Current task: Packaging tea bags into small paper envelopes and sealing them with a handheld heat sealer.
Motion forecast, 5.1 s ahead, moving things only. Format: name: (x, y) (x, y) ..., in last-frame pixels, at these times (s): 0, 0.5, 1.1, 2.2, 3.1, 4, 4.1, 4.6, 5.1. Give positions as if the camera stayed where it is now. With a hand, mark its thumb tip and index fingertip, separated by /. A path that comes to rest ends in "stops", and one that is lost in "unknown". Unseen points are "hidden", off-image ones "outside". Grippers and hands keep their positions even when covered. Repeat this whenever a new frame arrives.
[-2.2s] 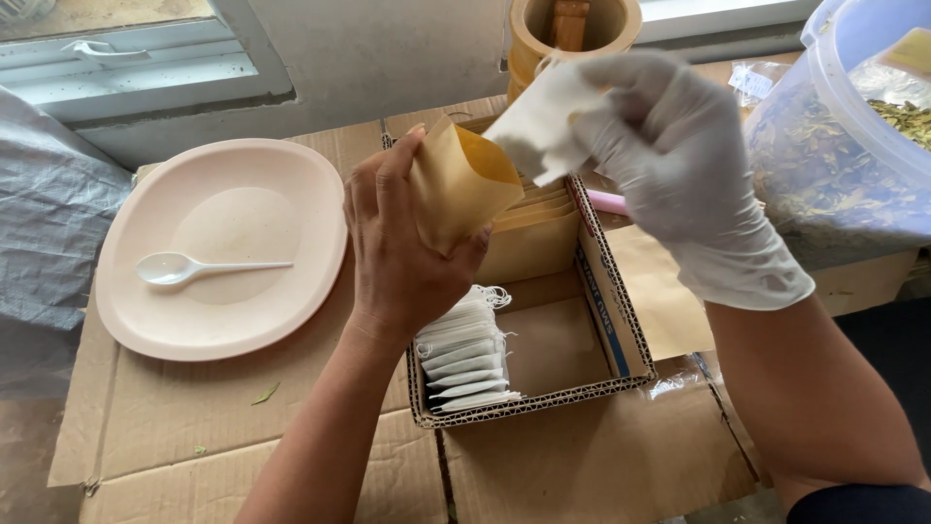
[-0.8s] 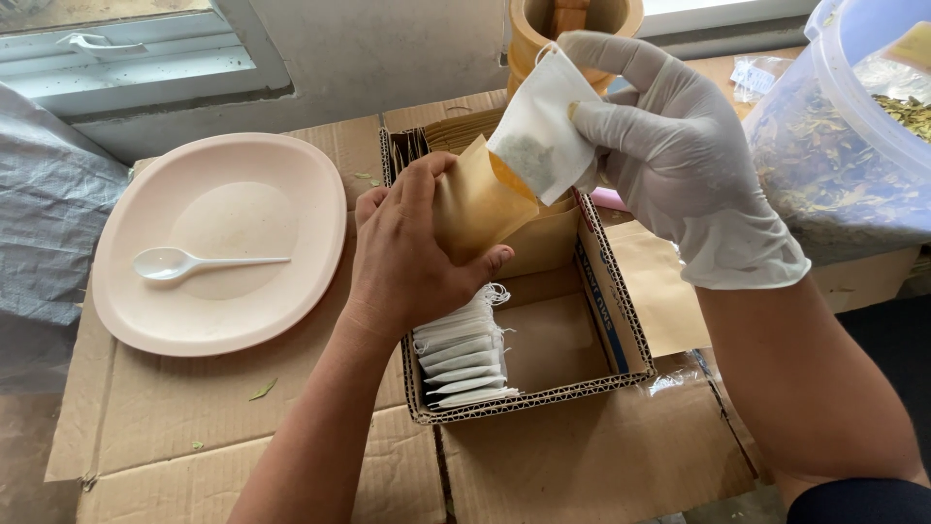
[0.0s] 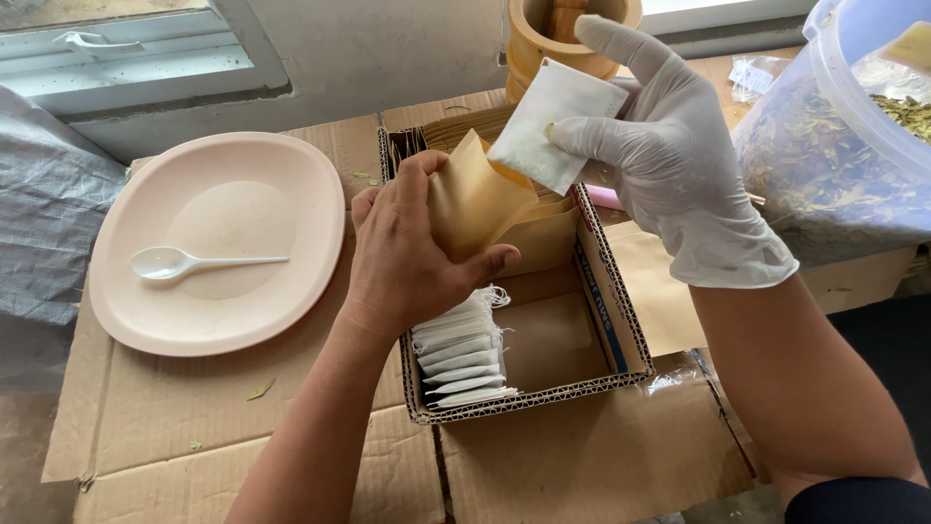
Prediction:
white tea bag: (554, 122) (546, 106) (543, 104) (516, 137) (511, 162) (505, 174) (500, 178) hidden hidden
left hand: (517, 257)/(445, 169) (518, 264)/(448, 168) (520, 253)/(439, 160) (521, 251)/(433, 154) (521, 258)/(446, 170) stops
right hand: (557, 132)/(581, 27) (539, 118)/outside (540, 133)/(588, 11) (515, 180)/(554, 32) (479, 224)/(510, 73) (483, 206)/(504, 81) (484, 210)/(507, 82) (484, 203)/(514, 78) (485, 210)/(521, 71)

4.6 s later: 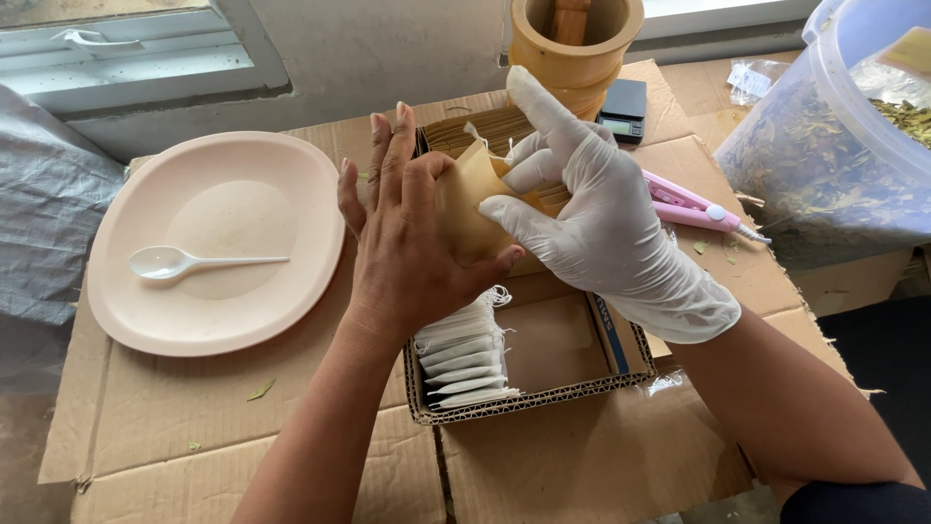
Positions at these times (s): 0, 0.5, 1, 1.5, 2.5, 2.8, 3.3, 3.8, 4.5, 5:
left hand: (521, 256)/(451, 177) (522, 257)/(449, 175) (515, 257)/(444, 170) (506, 254)/(439, 166) (513, 256)/(439, 170) (517, 256)/(432, 163) (520, 254)/(432, 166) (520, 256)/(441, 155) stops
right hand: (489, 203)/(521, 78) (490, 210)/(528, 72) (485, 215)/(492, 92) (480, 215)/(501, 93) (492, 223)/(501, 100) (488, 207)/(487, 80) (485, 211)/(478, 96) (498, 203)/(483, 90) (487, 212)/(480, 82) (493, 210)/(475, 87)

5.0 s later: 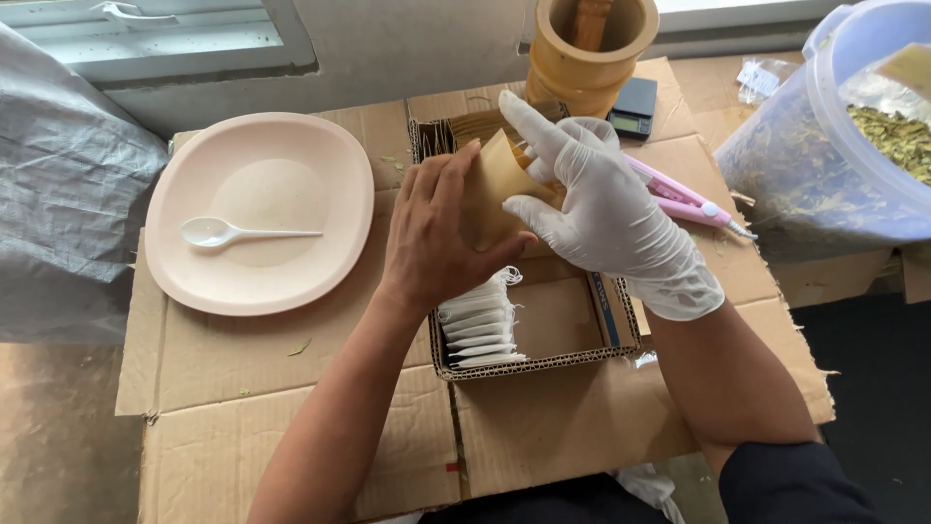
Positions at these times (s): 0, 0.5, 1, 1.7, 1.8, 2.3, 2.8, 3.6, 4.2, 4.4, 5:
brown paper envelope: (498, 189) (506, 195) (497, 190) (491, 187) (493, 187) (491, 184) (484, 178) (490, 161) (543, 209) (546, 192) (558, 225)
left hand: (532, 238)/(473, 147) (536, 241)/(481, 146) (532, 235)/(473, 144) (526, 225)/(465, 140) (522, 225)/(466, 141) (531, 229)/(460, 135) (529, 218)/(449, 138) (523, 222)/(438, 138) (512, 208)/(495, 162) (519, 221)/(483, 151) (523, 232)/(512, 199)
right hand: (515, 203)/(508, 99) (540, 150)/(545, 77) (524, 173)/(527, 78) (510, 206)/(515, 90) (513, 205)/(508, 93) (505, 205)/(511, 94) (504, 197)/(537, 77) (530, 152)/(564, 51) (573, 170)/(591, 89) (582, 151)/(618, 62) (596, 191)/(619, 95)

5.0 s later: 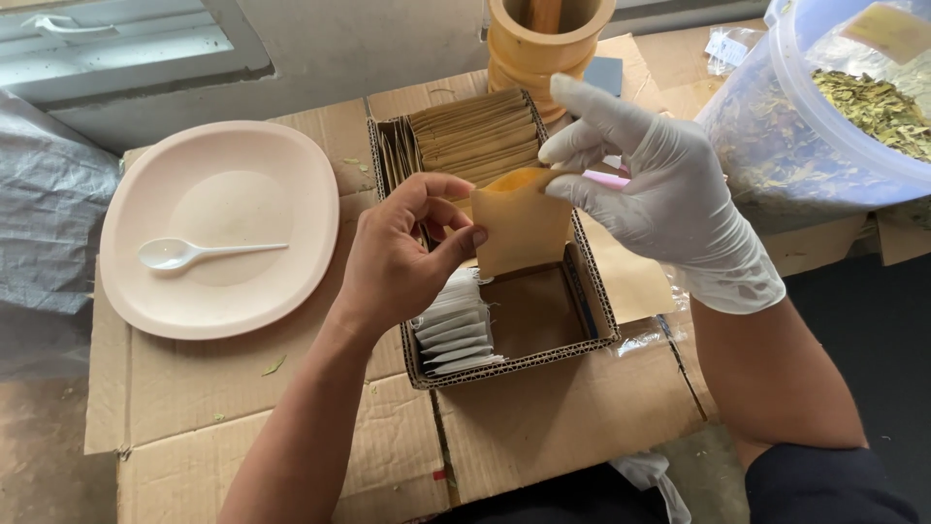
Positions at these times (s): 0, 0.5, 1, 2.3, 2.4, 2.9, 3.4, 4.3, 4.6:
pink handheld heat sealer: (608, 180) (608, 180) (608, 180) (608, 180) (608, 180) (675, 171) (667, 174) (691, 156) (703, 155)
left hand: (484, 232)/(469, 198) (465, 221)/(454, 225) (464, 229)/(449, 209) (475, 224)/(463, 183) (492, 218)/(482, 176) (663, 198)/(613, 178) (626, 181)/(606, 183) (643, 177)/(631, 160) (661, 180)/(616, 184)
right hand: (552, 185)/(562, 83) (535, 197)/(527, 112) (527, 193)/(522, 124) (540, 187)/(543, 131) (552, 175)/(558, 118) (647, 181)/(659, 126) (655, 208)/(644, 154) (697, 191)/(683, 142) (679, 196)/(655, 146)

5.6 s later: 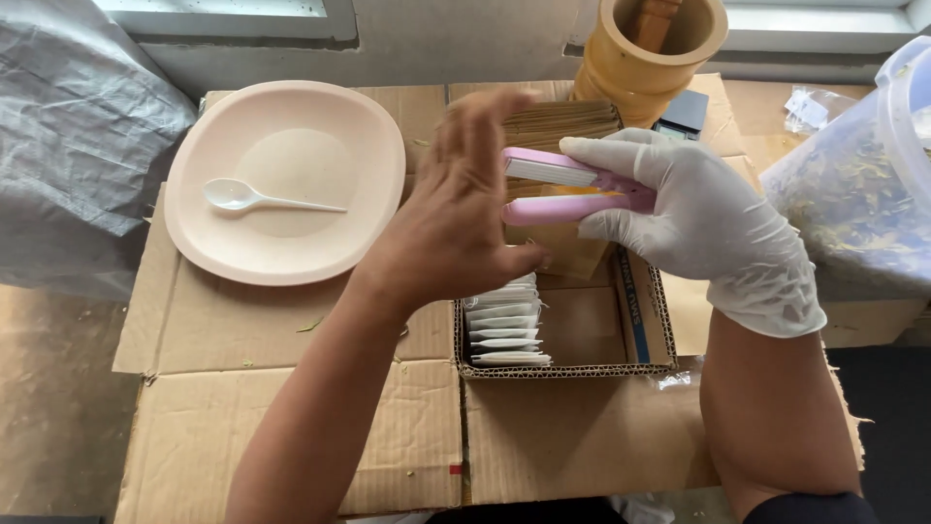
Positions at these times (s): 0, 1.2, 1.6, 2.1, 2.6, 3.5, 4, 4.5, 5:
brown paper envelope: (570, 240) (562, 226) (560, 228) (557, 221) stops
pink handheld heat sealer: (579, 186) (631, 178) (612, 184) (608, 179) (603, 174) (594, 180) (598, 174) (596, 180) (599, 172)
left hand: (538, 255)/(530, 107) (533, 209)/(531, 204) (536, 203)/(528, 204) (544, 214)/(523, 210) (536, 203)/(530, 194) (542, 204)/(531, 197) (539, 207)/(526, 202) (541, 207)/(535, 196) (541, 208)/(531, 203)
right hand: (584, 226)/(569, 145) (640, 201)/(620, 136) (625, 202)/(606, 184) (607, 193)/(594, 160) (603, 187)/(587, 176) (592, 186)/(574, 170) (596, 179)/(585, 126) (590, 199)/(583, 123) (593, 190)/(591, 112)

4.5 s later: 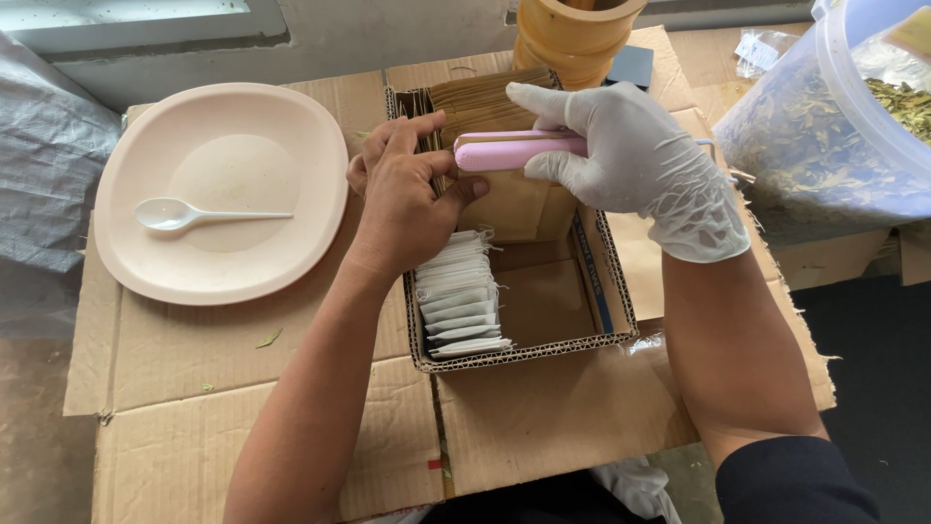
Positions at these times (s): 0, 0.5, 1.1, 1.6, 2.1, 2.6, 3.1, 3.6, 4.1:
pink handheld heat sealer: (529, 150) (531, 141) (531, 145) (516, 154) (512, 158) (502, 157) (507, 151) (496, 147) (488, 146)
left hand: (486, 185)/(479, 174) (486, 186)/(476, 181) (485, 185)/(475, 176) (506, 184)/(487, 107) (475, 171)/(476, 141) (477, 172)/(479, 144) (474, 171)/(475, 142) (492, 179)/(461, 101) (492, 179)/(471, 110)
right hand: (532, 170)/(515, 90) (533, 161)/(520, 78) (530, 162)/(521, 74) (527, 166)/(506, 86) (549, 184)/(537, 161) (498, 157)/(535, 174) (496, 157)/(500, 113) (498, 143)/(504, 80) (500, 136)/(485, 99)

